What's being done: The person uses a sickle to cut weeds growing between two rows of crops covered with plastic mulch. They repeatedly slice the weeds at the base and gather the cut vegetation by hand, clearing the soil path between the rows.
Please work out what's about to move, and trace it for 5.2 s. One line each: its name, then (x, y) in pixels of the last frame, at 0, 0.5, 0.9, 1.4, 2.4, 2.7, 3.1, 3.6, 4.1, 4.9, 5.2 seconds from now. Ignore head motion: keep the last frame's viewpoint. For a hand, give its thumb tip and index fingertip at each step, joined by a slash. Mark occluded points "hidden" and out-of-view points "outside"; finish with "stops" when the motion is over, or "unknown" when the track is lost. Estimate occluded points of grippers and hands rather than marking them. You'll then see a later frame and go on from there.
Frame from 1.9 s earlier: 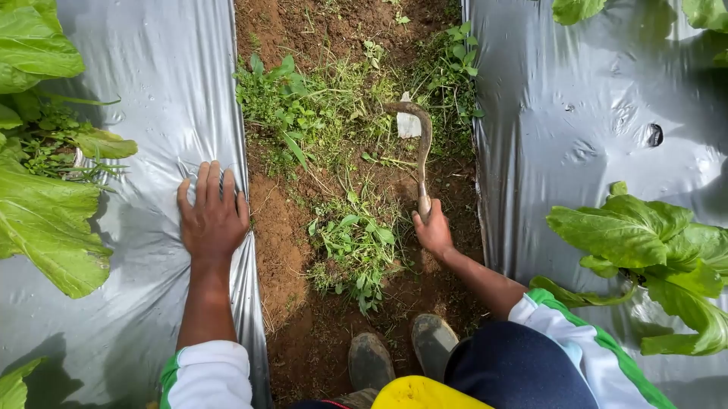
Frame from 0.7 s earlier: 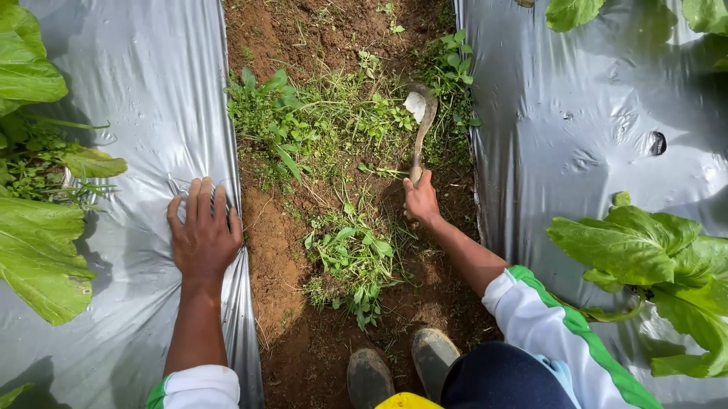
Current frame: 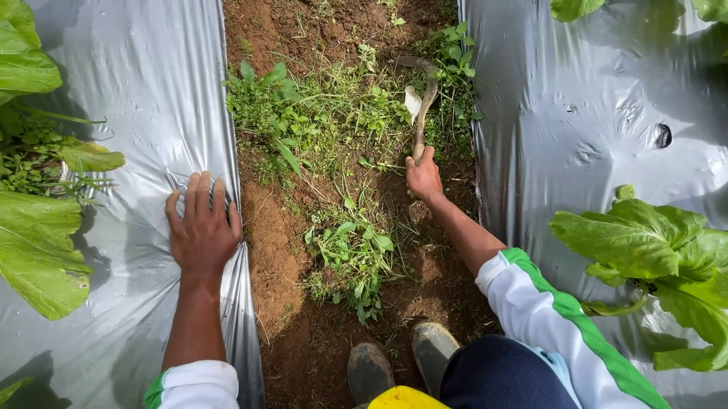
curved sickle: (423, 109) (417, 115) (416, 142) (413, 151) (420, 144) (418, 182) (423, 160) (429, 144) (428, 150) (406, 109) (405, 154)
white plastic scrap: (413, 102) (411, 105) (413, 109) (411, 126) (435, 138) (430, 164) (432, 174) (400, 198) stops
right hand: (409, 157)/(417, 155) (406, 162)/(413, 160) (405, 189)/(411, 185) (404, 196)/(410, 195) (413, 184)/(419, 185) (412, 221)/(418, 220) (410, 209)/(417, 206) (414, 189)/(420, 189) (409, 204)/(417, 204) (398, 150)/(400, 157) (402, 194)/(403, 200)

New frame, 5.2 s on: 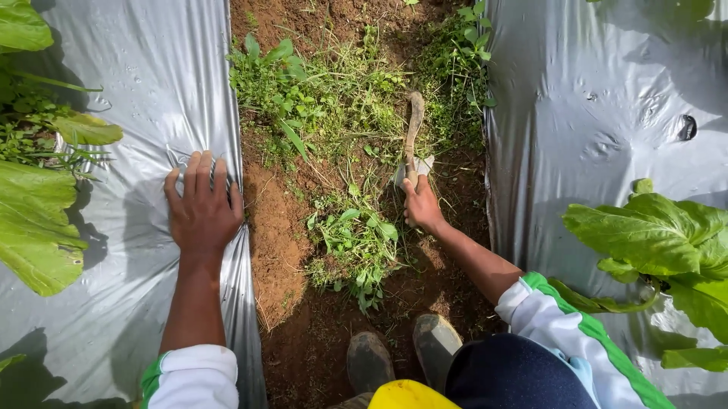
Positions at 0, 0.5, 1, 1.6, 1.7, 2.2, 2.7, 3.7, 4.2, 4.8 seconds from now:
curved sickle: (412, 139) (408, 137) (398, 132) (408, 153) (407, 151) (404, 164) (406, 170) (424, 226) (410, 161) (401, 172)
left hand: (233, 181)/(221, 161) (233, 180)/(221, 160) (233, 181)/(220, 161) (234, 182)/(222, 162) (235, 182)/(222, 162) (234, 180)/(220, 161) (233, 179)/(220, 160) (232, 178)/(217, 159) (238, 187)/(223, 163) (281, 162)/(281, 141)
right hand: (407, 180)/(408, 187) (404, 179)/(404, 186) (395, 173)/(396, 179) (402, 197)/(406, 204) (405, 191)/(407, 196) (402, 207)/(405, 213) (404, 213)/(407, 217) (438, 286)/(450, 277) (414, 195)/(412, 203) (396, 216)/(398, 221)

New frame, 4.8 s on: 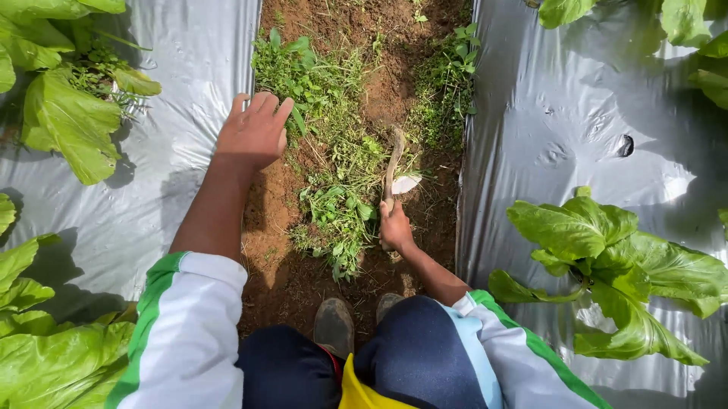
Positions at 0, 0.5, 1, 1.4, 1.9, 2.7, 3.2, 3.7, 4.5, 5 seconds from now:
curved sickle: (392, 166) (392, 172) (385, 175) (386, 191) (440, 123) (425, 149) (432, 172) (442, 169) (431, 188) (426, 196)
left hand: (283, 132)/(287, 116) (345, 89)/(347, 65) (334, 164)/(337, 149) (335, 118)/(347, 111) (373, 47)/(376, 58) (368, 138)/(383, 130) (397, 147)/(407, 133) (427, 145)/(418, 131) (413, 137)/(409, 140) (404, 123)/(404, 120)
right hand: (381, 203)/(384, 210) (384, 206)/(386, 209) (376, 210)/(378, 218) (386, 230)/(397, 234) (452, 174)/(463, 171) (395, 183)/(418, 168) (393, 212)/(415, 203) (413, 208)/(420, 210) (392, 218)/(397, 226) (388, 225)/(389, 229)

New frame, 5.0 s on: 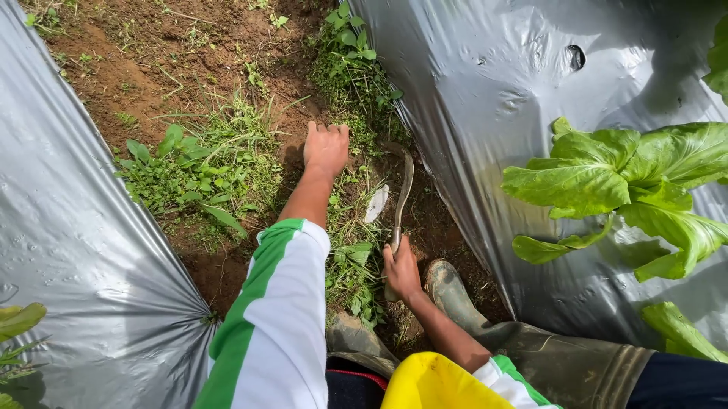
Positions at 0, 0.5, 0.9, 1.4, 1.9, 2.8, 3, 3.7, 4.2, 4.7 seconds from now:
curved sickle: (404, 195) (393, 149) (404, 186) (390, 167) (409, 127) (391, 169) (385, 215) (382, 208) (398, 124) (384, 197)
left hand: (339, 142)/(337, 138) (329, 145)/(325, 144) (326, 147)/(322, 147) (322, 148)/(317, 147) (314, 151)/(310, 150) (314, 148)/(310, 148) (314, 147)/(310, 146) (313, 145)/(307, 145) stops
right hand: (388, 247)/(390, 249) (386, 201)/(393, 200) (389, 239)/(397, 238) (377, 220)/(379, 221) (389, 186)/(394, 187) (377, 222)/(382, 224) (378, 263)/(381, 268) (372, 261)/(375, 264) (383, 178)/(387, 183) (380, 240)/(384, 247)

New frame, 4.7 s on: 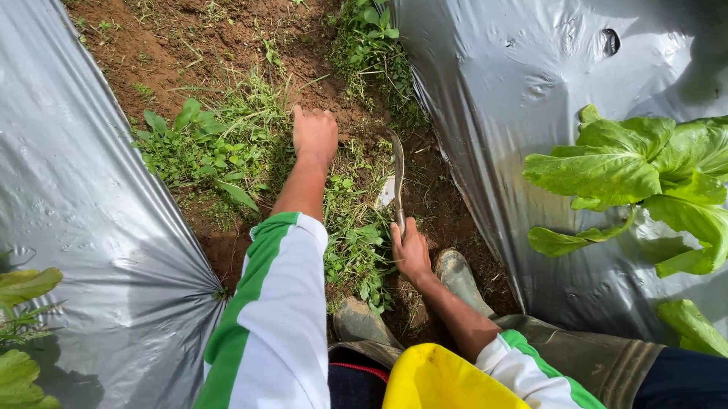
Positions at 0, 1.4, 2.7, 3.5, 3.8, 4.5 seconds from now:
curved sickle: (398, 184) (404, 199) (402, 168) (388, 163) (388, 185) (376, 225)
left hand: (325, 130)/(320, 128) (325, 127)/(318, 126) (334, 138)/(337, 132) (327, 135)/(324, 133) (325, 131)/(321, 127) (332, 120)/(316, 110)
right hand: (392, 227)/(396, 234) (393, 249)/(406, 242) (393, 213)/(396, 220) (386, 205)/(381, 214) (381, 229)/(379, 252) (382, 266)/(391, 271)

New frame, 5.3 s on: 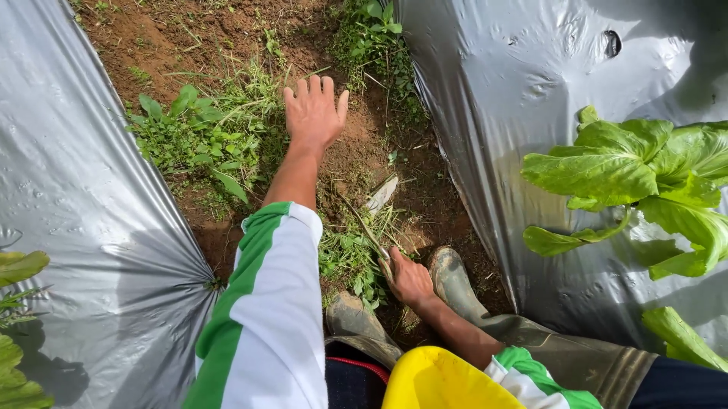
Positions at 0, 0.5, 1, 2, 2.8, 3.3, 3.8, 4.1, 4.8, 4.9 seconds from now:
curved sickle: (366, 231) (414, 164) (398, 129) (343, 113) (350, 112) (344, 108) (343, 120) (351, 131) (357, 154) (365, 160)
pile of cut weeds: (351, 248) (347, 236) (344, 235) (347, 240) (336, 239) stops
left hand: (346, 91)/(325, 85) (345, 120)/(330, 121) (329, 163)/(327, 151) (320, 198)/(315, 183) (154, 184)/(133, 157) (162, 186)/(136, 156) (162, 184)/(137, 156) (161, 186)/(136, 160) (156, 190)/(139, 167) (157, 190)/(140, 167)
right hand: (381, 269)/(391, 266) (397, 212)/(405, 213) (402, 188)/(410, 177) (362, 157)/(364, 143) (370, 159)/(371, 141) (363, 157)/(365, 132) (365, 168)/(364, 143) (374, 178)/(375, 153) (378, 200)/(375, 178) (386, 206)/(383, 183)

